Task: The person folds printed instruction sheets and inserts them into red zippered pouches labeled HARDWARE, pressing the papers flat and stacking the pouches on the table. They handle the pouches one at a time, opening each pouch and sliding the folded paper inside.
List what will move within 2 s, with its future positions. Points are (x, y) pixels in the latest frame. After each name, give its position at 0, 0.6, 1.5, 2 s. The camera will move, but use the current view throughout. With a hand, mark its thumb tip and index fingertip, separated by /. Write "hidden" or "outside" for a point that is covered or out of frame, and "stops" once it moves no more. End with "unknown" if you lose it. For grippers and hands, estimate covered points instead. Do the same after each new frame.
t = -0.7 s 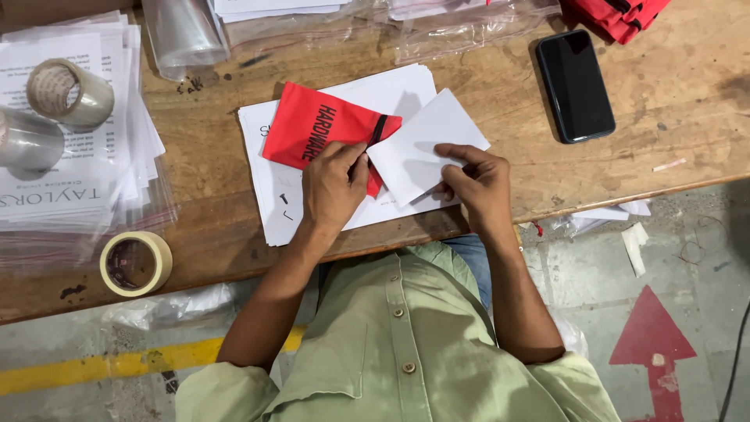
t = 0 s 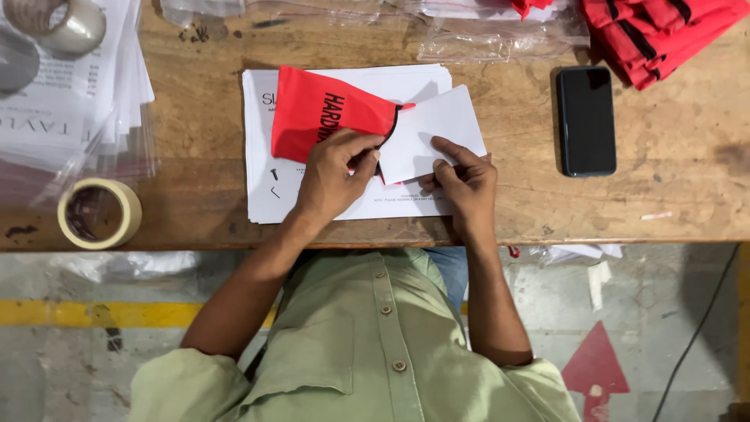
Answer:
red HARDWARE pouch: (329, 118) (328, 115) (330, 138) (328, 135)
folded white instruction sheet: (431, 134) (434, 133) (429, 116) (427, 113)
left hand: (376, 154)/(381, 137) (377, 150)/(379, 139) (394, 188)/(400, 182) (384, 162)/(398, 149)
right hand: (436, 163)/(432, 143) (408, 178)/(410, 158) (403, 163)/(415, 135) (417, 154)/(454, 95)

